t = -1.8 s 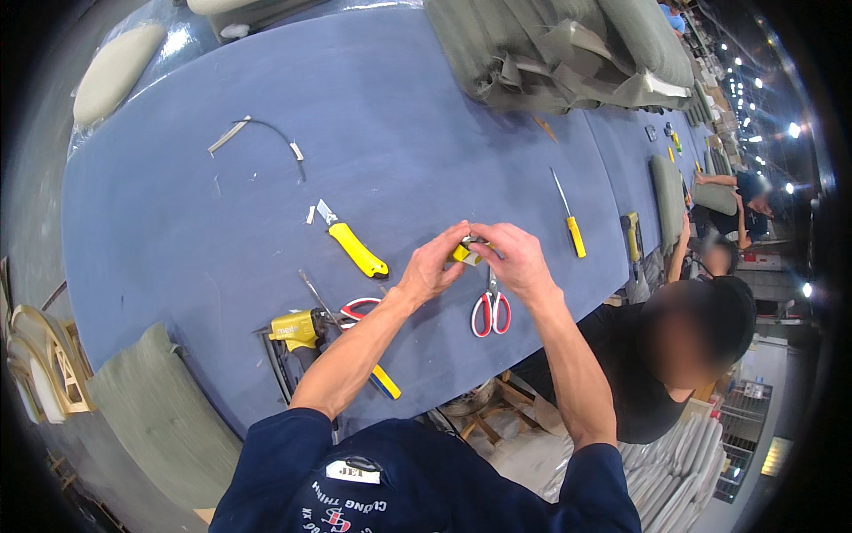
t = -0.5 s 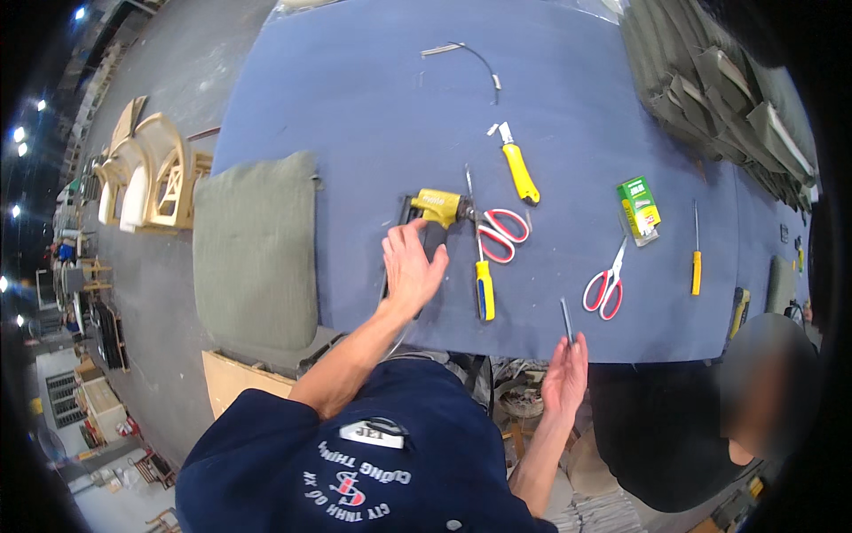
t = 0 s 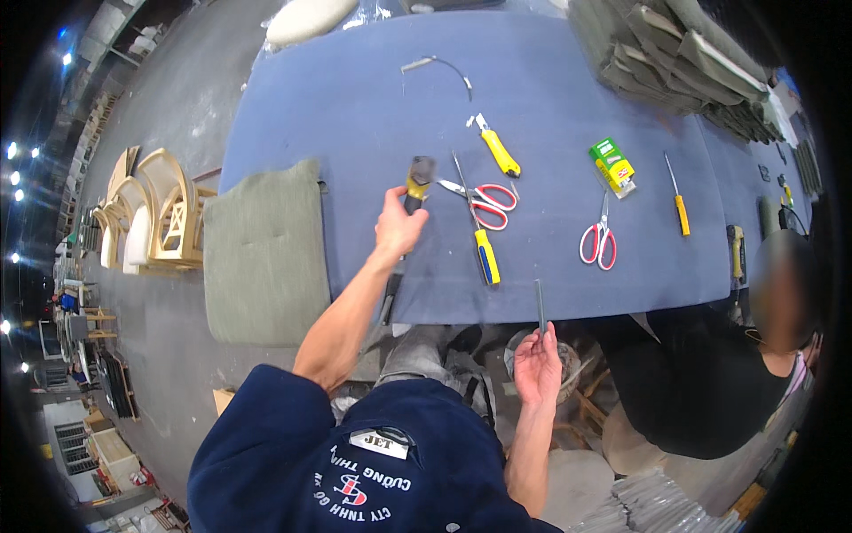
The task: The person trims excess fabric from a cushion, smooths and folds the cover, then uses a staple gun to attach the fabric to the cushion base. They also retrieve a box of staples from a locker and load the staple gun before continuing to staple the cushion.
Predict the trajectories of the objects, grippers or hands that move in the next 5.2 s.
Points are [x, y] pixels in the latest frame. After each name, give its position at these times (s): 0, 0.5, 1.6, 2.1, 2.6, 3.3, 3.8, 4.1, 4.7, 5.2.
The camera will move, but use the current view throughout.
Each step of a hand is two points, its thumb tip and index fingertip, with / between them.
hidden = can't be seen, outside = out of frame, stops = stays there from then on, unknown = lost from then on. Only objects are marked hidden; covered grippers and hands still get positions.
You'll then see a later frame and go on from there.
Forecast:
silver strip of staples: [541, 306] [384, 210] [317, 254] [340, 236] [361, 201] hidden hidden hidden hidden hidden
yellow and black staple gun: [415, 197] [308, 221] [302, 248] [311, 247] [316, 228] [416, 283] [422, 225] [405, 213] stops
grey-green fabric seat cushion: [266, 256] [266, 256] [266, 256] [266, 256] [266, 256] [266, 256] [266, 256] [292, 257] [317, 234] [307, 222]
left hand: [417, 215]/[398, 190] [268, 226]/[328, 210] [284, 247]/[329, 234] [297, 242]/[341, 240] [335, 214]/[373, 230] [404, 270]/[437, 289] [276, 268]/[274, 255] [215, 296]/[219, 300] [240, 297]/[245, 298] [243, 193]/[242, 201]
right hand: [549, 336]/[550, 324] [436, 240]/[444, 210] [348, 279]/[338, 264] [376, 272]/[372, 231] [360, 301]/[363, 265] [424, 331]/[439, 289] [449, 256]/[433, 222] [431, 234]/[424, 205] [349, 182]/[366, 161] [292, 275]/[307, 242]

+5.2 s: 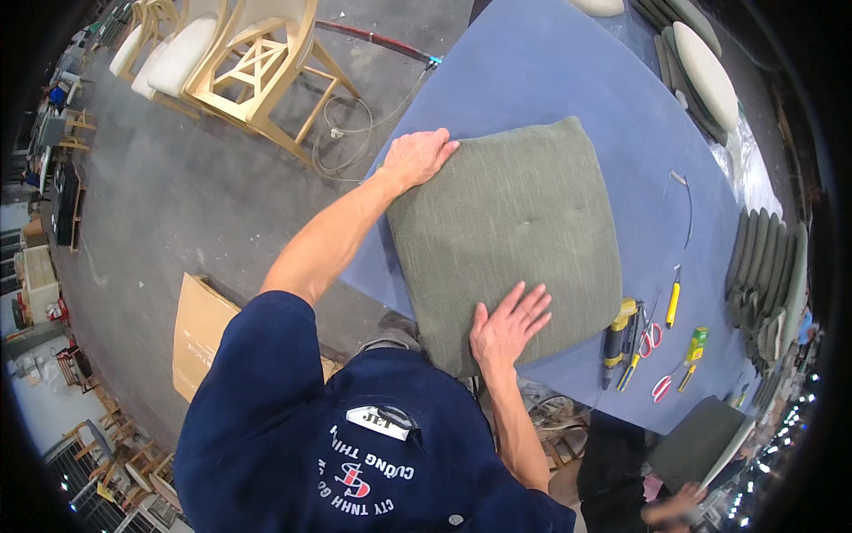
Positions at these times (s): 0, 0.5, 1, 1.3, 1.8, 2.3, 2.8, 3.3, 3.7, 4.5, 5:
yellow and black staple gun: [619, 333] [619, 333] [625, 331] [627, 325] [646, 364] [497, 283] [500, 286] [633, 352] [643, 298] [654, 284] [654, 284]
grey-green fabric seat cushion: [509, 240] [509, 246] [504, 249] [505, 248] [510, 248] [515, 238] [517, 244] [506, 247] [500, 244] [511, 467] [536, 332]
left hand: [456, 145]/[438, 147] [457, 148]/[440, 146] [455, 148]/[436, 149] [454, 146]/[437, 145] [458, 146]/[442, 147] [460, 144]/[448, 146] [460, 144]/[449, 146] [441, 134]/[432, 127] [385, 304]/[386, 292] [314, 472]/[328, 451] [441, 267]/[421, 199]
right hand: [480, 306]/[524, 286] [453, 228]/[483, 197] [603, 344]/[628, 327] [609, 336]/[638, 313] [638, 362]/[639, 360] [475, 289]/[472, 272] [471, 295]/[472, 281] [617, 361]/[648, 337] [637, 308]/[654, 289] [644, 513]/[675, 480] [696, 352]/[723, 329]

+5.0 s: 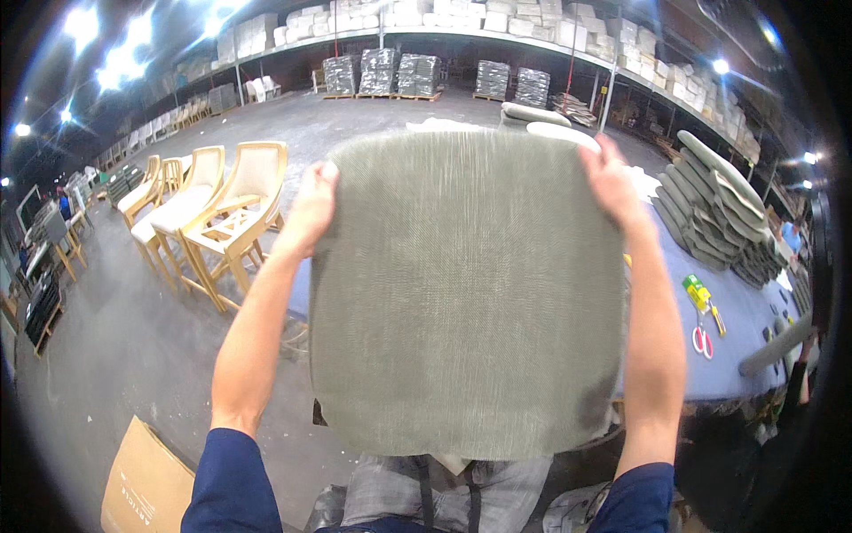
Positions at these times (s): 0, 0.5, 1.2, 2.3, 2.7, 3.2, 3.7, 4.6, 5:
grey-green fabric seat cushion: [466, 286] [431, 320] [433, 319] [450, 315] [471, 326] [455, 301] [444, 301] stops
left hand: [331, 166]/[323, 168] [422, 162]/[412, 159] [424, 187]/[414, 180] [480, 375]/[506, 344] [481, 364]/[501, 333] [476, 334]/[494, 305] [481, 334]/[496, 307] [472, 340]/[491, 308] [473, 349]/[496, 317]
right hand: [580, 149]/[598, 145] [514, 274]/[523, 252] [513, 272]/[522, 252] [566, 270]/[567, 258] [478, 404]/[460, 395] [471, 378]/[458, 377] [486, 359]/[466, 377] [470, 366]/[445, 387] [473, 367]/[455, 388]

